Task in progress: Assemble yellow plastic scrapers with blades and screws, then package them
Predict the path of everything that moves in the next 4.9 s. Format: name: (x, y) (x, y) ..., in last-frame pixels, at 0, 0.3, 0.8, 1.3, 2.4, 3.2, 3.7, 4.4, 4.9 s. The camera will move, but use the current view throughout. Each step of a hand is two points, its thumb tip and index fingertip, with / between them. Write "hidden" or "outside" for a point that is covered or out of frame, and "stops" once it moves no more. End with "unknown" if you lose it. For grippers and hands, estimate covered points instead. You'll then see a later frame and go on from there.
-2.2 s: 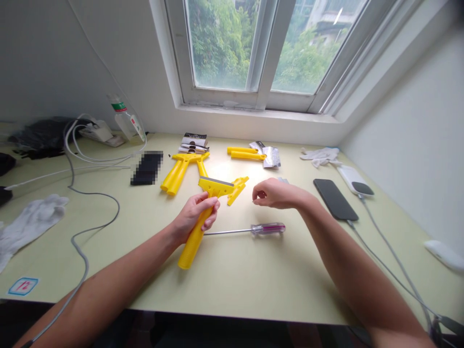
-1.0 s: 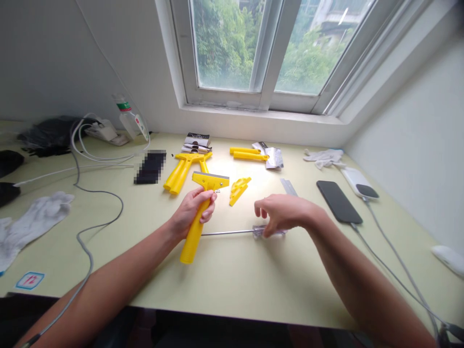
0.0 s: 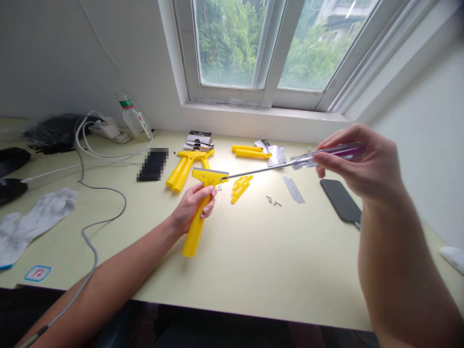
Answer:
yellow plastic scraper: (200, 207) (200, 207) (202, 208) (201, 205) (199, 205) (206, 215) (207, 219) (210, 221) (212, 224)
screwdriver with clear purple handle: (297, 162) (293, 163) (286, 178) (279, 176) (276, 174) (266, 231) stops
metal scraper blade: (211, 171) (211, 171) (212, 172) (208, 170) (210, 170) (224, 177) (230, 181) (224, 187) (228, 193)
left hand: (216, 188)/(212, 193) (216, 189)/(212, 195) (216, 189)/(213, 194) (214, 187)/(209, 192) (212, 184)/(206, 192) (219, 193)/(215, 202) (226, 198)/(219, 208) (229, 208)/(223, 218) (233, 214)/(227, 224)
right hand: (312, 160)/(327, 152) (307, 161)/(322, 154) (303, 173)/(318, 161) (295, 179)/(297, 157) (294, 186)/(304, 157) (252, 189)/(256, 192) (247, 180)/(243, 178) (243, 188)/(238, 182) (249, 192)/(242, 193)

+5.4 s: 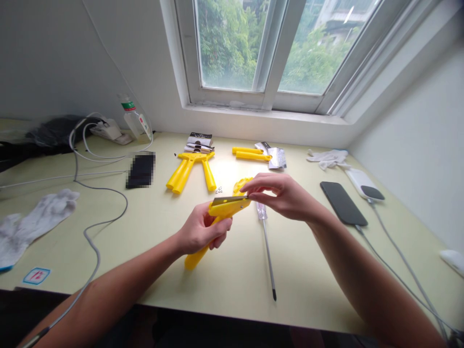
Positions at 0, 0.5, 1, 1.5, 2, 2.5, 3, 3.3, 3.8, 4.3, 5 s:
yellow plastic scraper: (214, 225) (216, 210) (220, 206) (222, 207) (224, 206) (223, 206) (220, 202) (222, 203) (223, 205) (223, 206) (220, 210)
metal scraper blade: (229, 199) (236, 192) (240, 194) (240, 196) (243, 195) (241, 196) (241, 195) (243, 195) (244, 198) (244, 195) (241, 201)
left hand: (233, 221)/(233, 222) (224, 209)/(229, 187) (225, 210)/(232, 186) (226, 211)/(234, 189) (226, 210)/(235, 191) (225, 211)/(233, 191) (221, 208)/(234, 194) (223, 210)/(236, 198) (223, 211)/(236, 200) (236, 223)/(235, 189) (235, 227)/(228, 182)
right hand: (251, 197)/(241, 193) (247, 186)/(245, 178) (240, 195)/(237, 183) (243, 198)/(238, 179) (244, 198)/(243, 181) (243, 197)/(242, 182) (243, 195)/(242, 181) (246, 196)/(244, 181) (246, 199)/(244, 183) (246, 198)/(245, 179) (246, 205)/(239, 178)

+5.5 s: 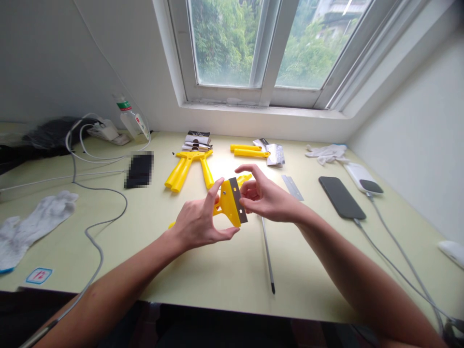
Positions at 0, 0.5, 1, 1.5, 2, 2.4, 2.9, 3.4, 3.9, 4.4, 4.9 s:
yellow plastic scraper: (219, 208) (221, 210) (219, 207) (214, 205) (213, 205) (214, 206) (216, 206) (220, 203) (218, 202) (214, 203) (203, 204)
metal scraper blade: (239, 200) (239, 205) (236, 201) (229, 195) (226, 194) (228, 193) (231, 192) (236, 191) (236, 193) (238, 196) (213, 170)
left hand: (234, 226)/(224, 178) (234, 228)/(228, 183) (234, 225)/(224, 180) (230, 222)/(214, 178) (229, 222)/(209, 181) (228, 222)/(211, 183) (229, 222)/(213, 180) (230, 216)/(232, 194) (220, 207)/(230, 194) (217, 203)/(231, 192) (216, 186)/(214, 187)
right hand: (243, 203)/(235, 177) (240, 209)/(230, 181) (237, 205)/(233, 179) (235, 203)/(235, 181) (237, 203)/(237, 183) (236, 206)/(235, 187) (239, 206)/(238, 189) (240, 199)/(242, 184) (238, 193)/(239, 180) (235, 190)/(239, 173) (253, 202)/(252, 187)

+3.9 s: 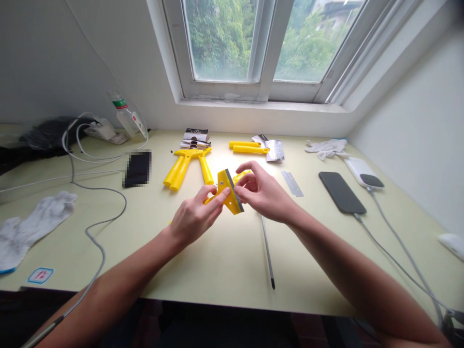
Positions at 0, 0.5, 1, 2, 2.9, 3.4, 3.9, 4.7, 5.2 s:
yellow plastic scraper: (216, 199) (212, 200) (201, 202) (203, 206) (200, 207) (199, 205) (203, 211) stops
screwdriver with clear purple handle: (264, 228) (264, 228) (265, 227) (307, 155) (274, 168) (272, 168) (272, 169) (269, 162) (270, 164)
metal scraper blade: (235, 190) (236, 193) (210, 167) (213, 172) (207, 172) (204, 171) (210, 177) stops
left hand: (218, 204)/(228, 191) (216, 200)/(229, 189) (214, 184)/(212, 184) (216, 187)/(211, 189) (214, 185)/(207, 185) (212, 184)/(206, 184) (217, 188)/(211, 189) stops
right hand: (237, 190)/(237, 177) (233, 187)/(237, 170) (252, 198)/(252, 184) (336, 143)/(372, 115) (286, 169)/(296, 141) (292, 166)/(288, 138) (288, 161)/(290, 140) (288, 157)/(289, 140) (287, 158)/(288, 143)

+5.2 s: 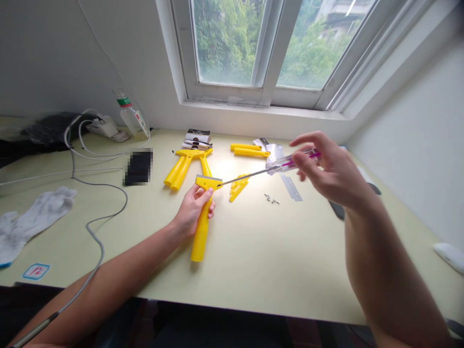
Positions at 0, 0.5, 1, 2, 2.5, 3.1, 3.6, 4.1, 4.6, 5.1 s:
yellow plastic scraper: (203, 213) (202, 211) (202, 210) (200, 198) (197, 205) (199, 207) (200, 208) (202, 210) stops
screwdriver with clear purple handle: (272, 168) (271, 167) (274, 166) (233, 213) (225, 220) stops
metal scraper blade: (210, 178) (207, 177) (207, 174) (205, 161) (201, 170) (205, 173) (208, 173) (203, 173) (213, 179) (208, 175)
left hand: (217, 190)/(210, 190) (216, 188)/(207, 188) (215, 187)/(208, 187) (203, 177)/(197, 169) (203, 175)/(199, 181) (207, 177)/(203, 183) (209, 179)/(205, 182) (214, 184)/(210, 184) (221, 190)/(216, 187) (216, 184)/(210, 185)
right hand: (289, 163)/(289, 148) (289, 164)/(288, 143) (289, 158)/(289, 152) (245, 219)/(241, 213) (222, 186)/(221, 187) (222, 185)/(223, 188) (229, 172)/(227, 168) (219, 187)/(216, 185) (221, 195)/(216, 182) (217, 188)/(216, 176)

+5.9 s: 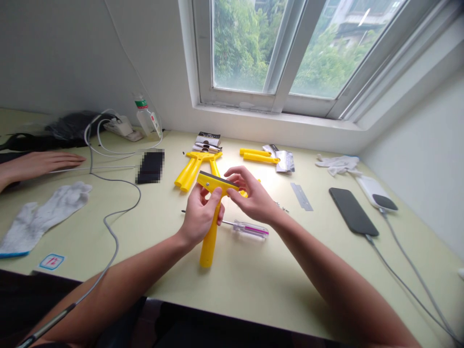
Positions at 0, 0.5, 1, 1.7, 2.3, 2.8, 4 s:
yellow plastic scraper: (212, 215) (212, 214) (211, 213) (212, 211) (219, 186) (219, 212) (226, 221)
metal scraper blade: (218, 178) (214, 176) (214, 176) (220, 177) (229, 170) (237, 174) (243, 183)
left hand: (224, 188)/(218, 185) (223, 186)/(218, 185) (221, 186)/(216, 184) (222, 185)/(218, 186) (221, 197)/(232, 183) (230, 193)/(230, 183) (235, 202)/(239, 197)
right hand: (230, 191)/(225, 179) (231, 192)/(227, 192) (229, 189)/(229, 190) (228, 188)/(232, 174) (232, 182)/(238, 172) (283, 200)/(278, 199) (245, 193)/(252, 195)

